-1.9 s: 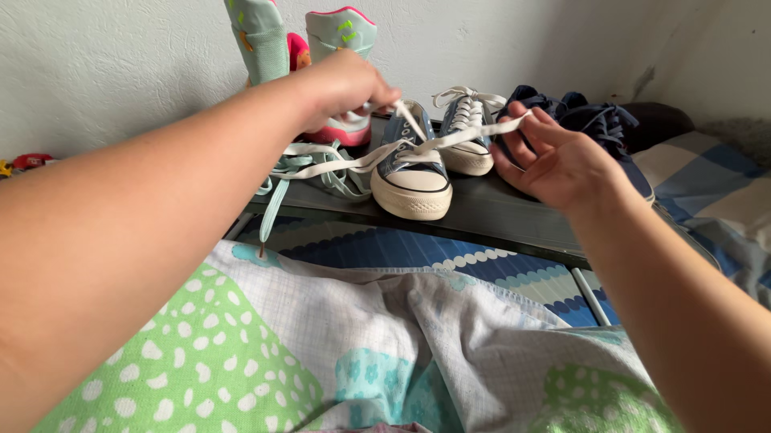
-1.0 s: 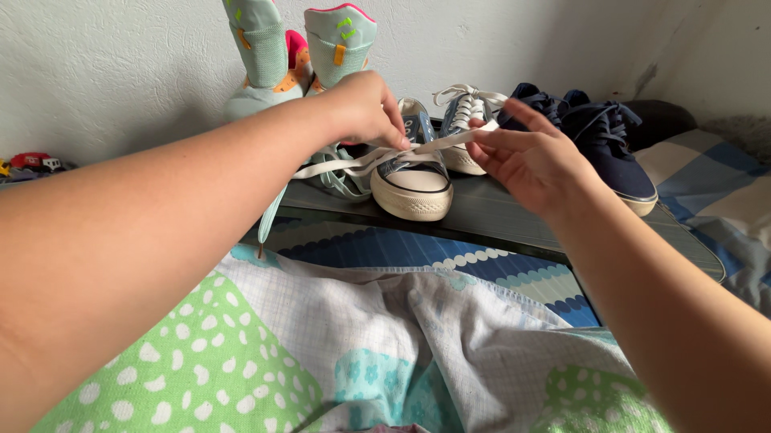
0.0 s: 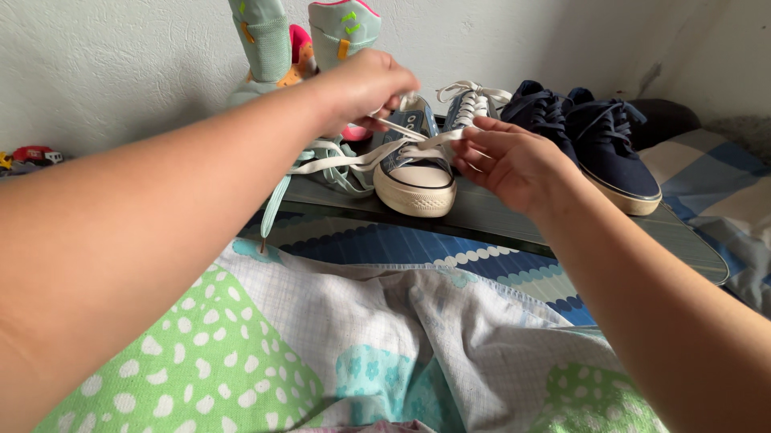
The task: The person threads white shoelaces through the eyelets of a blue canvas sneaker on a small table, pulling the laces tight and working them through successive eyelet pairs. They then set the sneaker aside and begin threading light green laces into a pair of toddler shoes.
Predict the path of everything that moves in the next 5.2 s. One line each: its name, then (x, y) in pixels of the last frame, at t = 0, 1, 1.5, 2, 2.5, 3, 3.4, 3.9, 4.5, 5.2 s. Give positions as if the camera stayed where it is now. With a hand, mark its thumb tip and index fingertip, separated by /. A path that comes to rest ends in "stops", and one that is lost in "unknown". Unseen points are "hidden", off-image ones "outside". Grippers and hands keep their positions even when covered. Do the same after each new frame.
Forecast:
white shoelace: (424, 144) (422, 146) (435, 98) (438, 139) (424, 143) (424, 142) (432, 144) stops
left hand: (420, 82)/(410, 91) (410, 57)/(407, 73) (466, 47)/(471, 74) (406, 152)/(407, 134) (392, 103)/(398, 99) (424, 74)/(432, 69) (399, 87)/(405, 90) (423, 90)/(431, 82) (394, 96)/(397, 96) (403, 107)/(403, 117)
right hand: (476, 130)/(475, 119) (453, 140)/(449, 133) (445, 100)/(443, 100) (601, 83)/(577, 86) (559, 146)/(553, 126) (424, 116)/(426, 121) (479, 96)/(461, 127) (461, 87)/(449, 106) (529, 103)/(515, 117) (471, 109)/(464, 116)

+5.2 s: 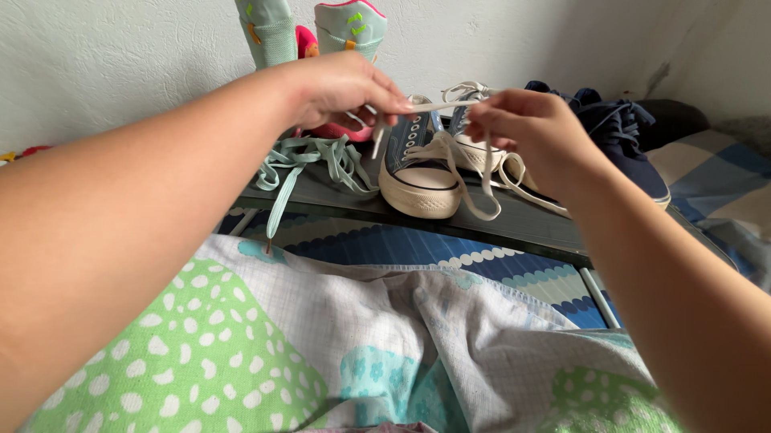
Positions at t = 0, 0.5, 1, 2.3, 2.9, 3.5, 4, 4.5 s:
white shoelace: (442, 143) (442, 145) (443, 147) (428, 173) (429, 170) (423, 159) (427, 153) (432, 146)
left hand: (410, 108)/(410, 119) (394, 141)/(399, 131) (380, 125)/(381, 116) (402, 136)/(403, 119) (399, 132)/(403, 124) (391, 86)/(400, 108) (381, 83)/(391, 93) (368, 65)/(392, 90)
right hand: (478, 110)/(471, 117) (531, 97)/(525, 111) (555, 79)/(545, 94) (433, 131)/(434, 136) (425, 151)/(422, 142) (476, 133)/(475, 134) (533, 146)/(532, 146) (503, 133)/(504, 121)

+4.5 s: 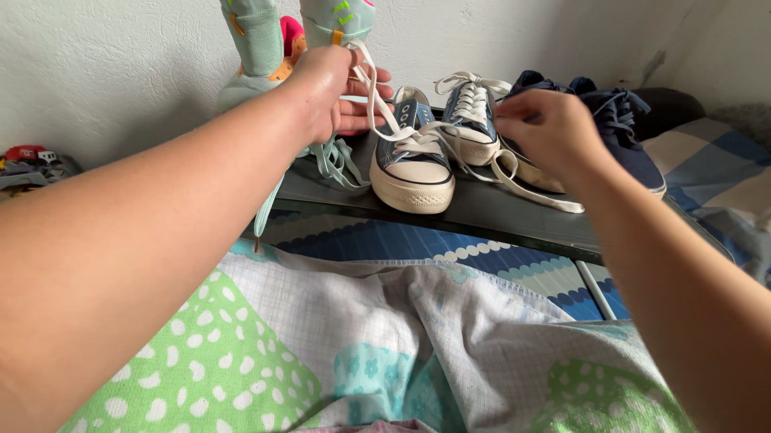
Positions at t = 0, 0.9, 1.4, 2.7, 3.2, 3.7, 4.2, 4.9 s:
white shoelace: (424, 136) (427, 133) (430, 133) (428, 132) (433, 130) (423, 136) (432, 129) (441, 128)
left hand: (357, 53)/(382, 79) (359, 68)/(379, 77) (363, 65)/(366, 76) (395, 101)/(401, 92) (397, 128)/(404, 116) (395, 121)/(402, 118) (388, 134)/(404, 122) (420, 134)/(422, 125)
right hand: (496, 122)/(497, 110) (534, 121)/(537, 118) (502, 126)/(498, 116) (531, 111)/(530, 111) (558, 126)/(561, 130) (435, 129)/(445, 130) (497, 112)/(501, 113) (514, 103)/(514, 105)

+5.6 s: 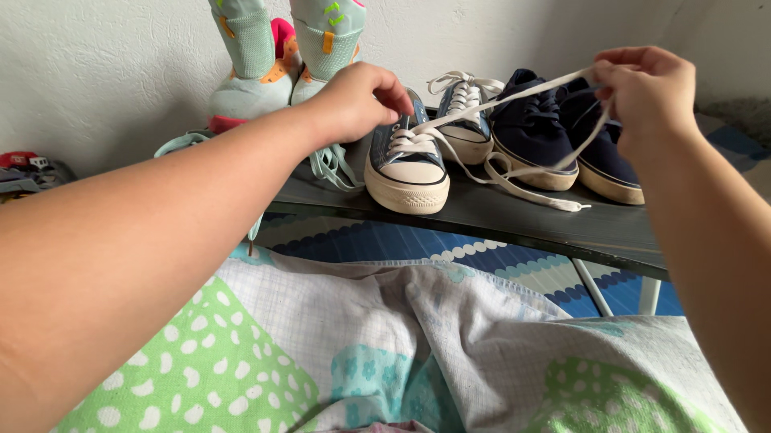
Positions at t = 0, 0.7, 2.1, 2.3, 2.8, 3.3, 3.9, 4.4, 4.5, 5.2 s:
white shoelace: (426, 130) (426, 131) (432, 127) (430, 127) (426, 128) (451, 130) (438, 127) (460, 133) (466, 133) (442, 125)
left hand: (395, 118)/(407, 113) (406, 110)/(412, 107) (417, 132)/(417, 117) (413, 117)/(413, 111) (402, 114)/(412, 109) (432, 134)/(427, 123) (431, 78)/(434, 84) (432, 119)/(424, 101) (432, 124)/(425, 104) (451, 102)/(453, 91)
right hand: (600, 65)/(599, 60) (436, 135)/(432, 112) (471, 101)/(453, 104) (471, 117)/(466, 107) (526, 88)/(530, 86) (614, 71)/(608, 67) (479, 111)/(475, 102) (492, 81)/(484, 81) (499, 78)/(492, 81) (497, 81)/(476, 79)

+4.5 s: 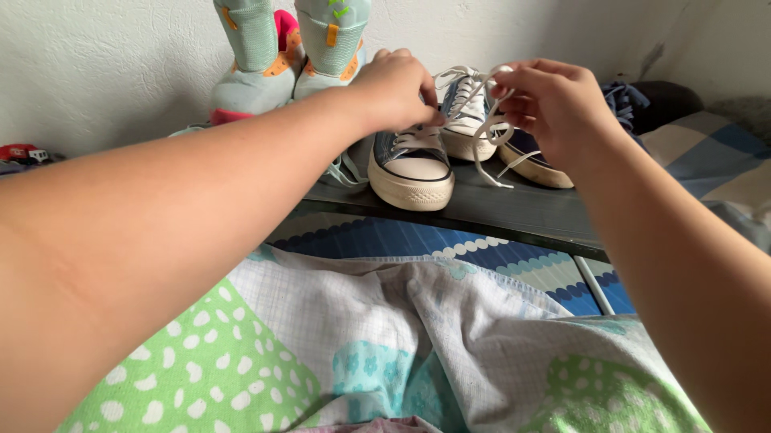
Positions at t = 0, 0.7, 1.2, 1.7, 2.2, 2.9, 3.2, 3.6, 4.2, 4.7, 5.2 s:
white shoelace: (470, 130) (445, 121) (449, 130) (427, 126) (417, 127) (430, 131) (441, 156) (427, 148) (414, 139) (424, 142) (425, 143)
left hand: (435, 120)/(429, 101) (455, 98)/(457, 87) (441, 143)/(427, 125) (395, 26)/(407, 39) outside/(283, 6) (418, 78)/(430, 79) (483, 133)/(474, 148) (435, 150)/(431, 148) (438, 82)/(437, 76) (451, 108)/(458, 100) (459, 80)/(451, 71)
right hand: (504, 74)/(496, 77) (502, 77)/(481, 75) (507, 67)/(490, 71) (542, 84)/(530, 86) (603, 70)/(577, 74) (508, 52)/(483, 56) (504, 56)/(478, 61) (495, 37)/(484, 54) (518, 68)/(504, 77) (457, 107)/(465, 89) (457, 97)/(460, 76)

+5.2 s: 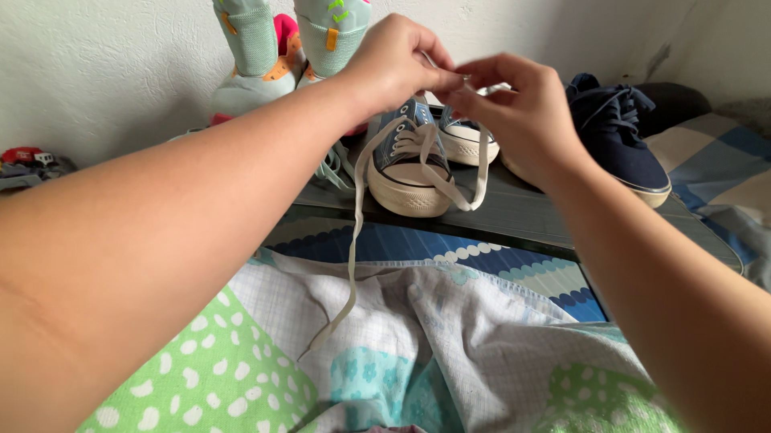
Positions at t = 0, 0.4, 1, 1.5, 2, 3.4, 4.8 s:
white shoelace: (424, 144) (426, 143) (424, 141) (424, 145) (424, 144) (418, 130) (415, 132)
left hand: (457, 82)/(450, 73) (424, 80)/(421, 65) (420, 100)/(419, 104) (411, 134)/(418, 130) (405, 54)/(405, 69) (390, 47)/(394, 59) (405, 43)/(404, 60)
right hand: (455, 99)/(459, 79) (469, 101)/(466, 94) (454, 116)/(450, 109) (446, 123)/(453, 116) (469, 144)/(466, 132) (510, 102)/(492, 104) (458, 116)/(452, 114)

